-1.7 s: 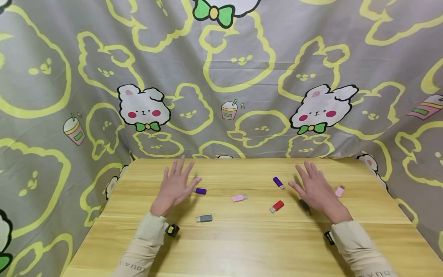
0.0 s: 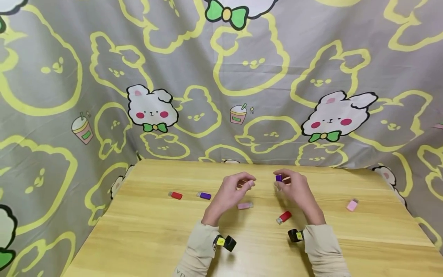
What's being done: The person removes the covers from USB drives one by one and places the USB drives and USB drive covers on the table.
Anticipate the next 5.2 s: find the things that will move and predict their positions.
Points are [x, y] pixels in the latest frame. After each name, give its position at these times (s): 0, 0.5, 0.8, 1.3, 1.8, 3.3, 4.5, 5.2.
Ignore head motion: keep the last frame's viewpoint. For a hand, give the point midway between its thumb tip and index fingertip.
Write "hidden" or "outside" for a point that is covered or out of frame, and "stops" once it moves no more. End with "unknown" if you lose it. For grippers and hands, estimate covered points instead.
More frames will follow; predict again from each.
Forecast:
purple USB drive: [279, 178] [263, 178] [258, 179] [257, 182] [256, 184] [266, 185] [260, 185] [260, 185]
clear USB cap: hidden hidden hidden hidden hidden [238, 176] [241, 184] [251, 186]
left hand: [255, 183] [258, 179] [256, 179] [255, 179] [255, 181] [241, 175] [243, 184] [252, 188]
right hand: [276, 179] [270, 176] [264, 178] [257, 184] [256, 186] [267, 186] [272, 184] [328, 190]

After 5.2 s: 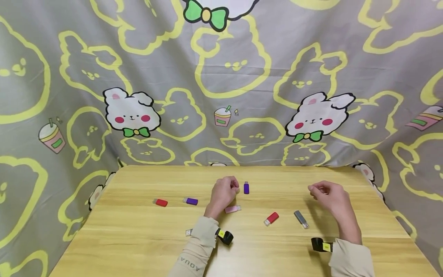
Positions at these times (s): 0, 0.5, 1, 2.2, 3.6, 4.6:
pink USB drive: hidden hidden hidden [282, 185] [247, 197] [261, 190]
left hand: [239, 190] [239, 185] [219, 179] [223, 183] [244, 197] [224, 187]
right hand: [313, 189] [335, 191] [343, 197] [284, 187] [247, 201] [262, 192]

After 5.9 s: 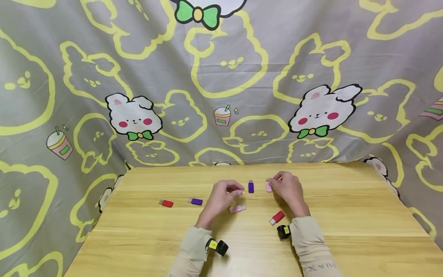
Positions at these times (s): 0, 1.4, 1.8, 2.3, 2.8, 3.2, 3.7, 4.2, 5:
red USB drive: [277, 218] [277, 218] [277, 218] [277, 218] [271, 218] [269, 208] [257, 194] [251, 194] [249, 195]
clear USB cap: [243, 192] [261, 188] stops
left hand: [243, 192] [258, 181] [229, 179] [216, 181] [217, 182] [220, 183] [238, 190] [247, 195] [245, 196]
right hand: [273, 183] [290, 179] [278, 181] [273, 218] [274, 222] [269, 213] [254, 199] [250, 198] [248, 201]

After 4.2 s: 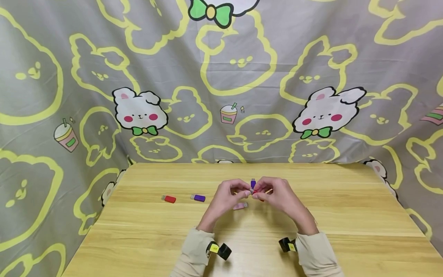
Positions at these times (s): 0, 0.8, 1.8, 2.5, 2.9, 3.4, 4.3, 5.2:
red USB drive: [255, 192] [253, 193] [268, 195] [240, 188] [234, 183] stops
left hand: [252, 193] [250, 193] [227, 182] [223, 182] [221, 181] [220, 183] [227, 188] [226, 180]
right hand: [255, 195] [252, 198] [266, 196] [240, 186] [234, 181] [235, 180] [285, 184] [310, 210]

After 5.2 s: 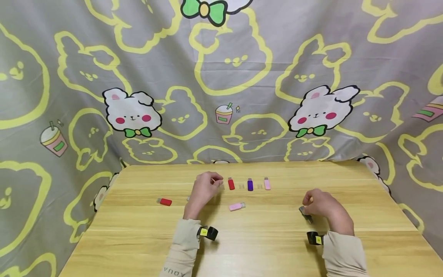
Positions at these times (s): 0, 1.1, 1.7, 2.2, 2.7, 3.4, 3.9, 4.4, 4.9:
gray USB drive: [306, 214] [270, 191] [253, 192] [250, 193] [248, 194] [253, 191] [230, 187] [215, 184] [213, 186]
clear USB cap: hidden hidden hidden hidden hidden [215, 179] [202, 178] [199, 179] [198, 181]
left hand: [223, 181] [233, 185] [250, 193] [248, 192] [246, 193] [217, 179] [203, 177] [200, 179] [199, 181]
right hand: [306, 209] [269, 191] [258, 194] [251, 197] [250, 198] [254, 194] [230, 188] [215, 182] [213, 182]

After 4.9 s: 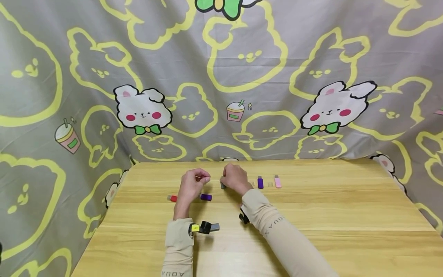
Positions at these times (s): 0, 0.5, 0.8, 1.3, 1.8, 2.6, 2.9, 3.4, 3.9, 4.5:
pink USB drive: [246, 204] [246, 204] [246, 204] [246, 204] [244, 205] [244, 203] [241, 192] [244, 184] [242, 185] [242, 187]
clear USB cap: [208, 178] [213, 184] [214, 187] [215, 187] [213, 186] [213, 186] hidden hidden hidden hidden
left hand: [209, 179] [211, 183] [213, 186] [216, 184] [212, 175] [217, 177] [226, 178] [243, 184] stops
right hand: [224, 180] [233, 177] [248, 182] [251, 193] [243, 205] [240, 204] [239, 193] [248, 184] [244, 186] [242, 190]

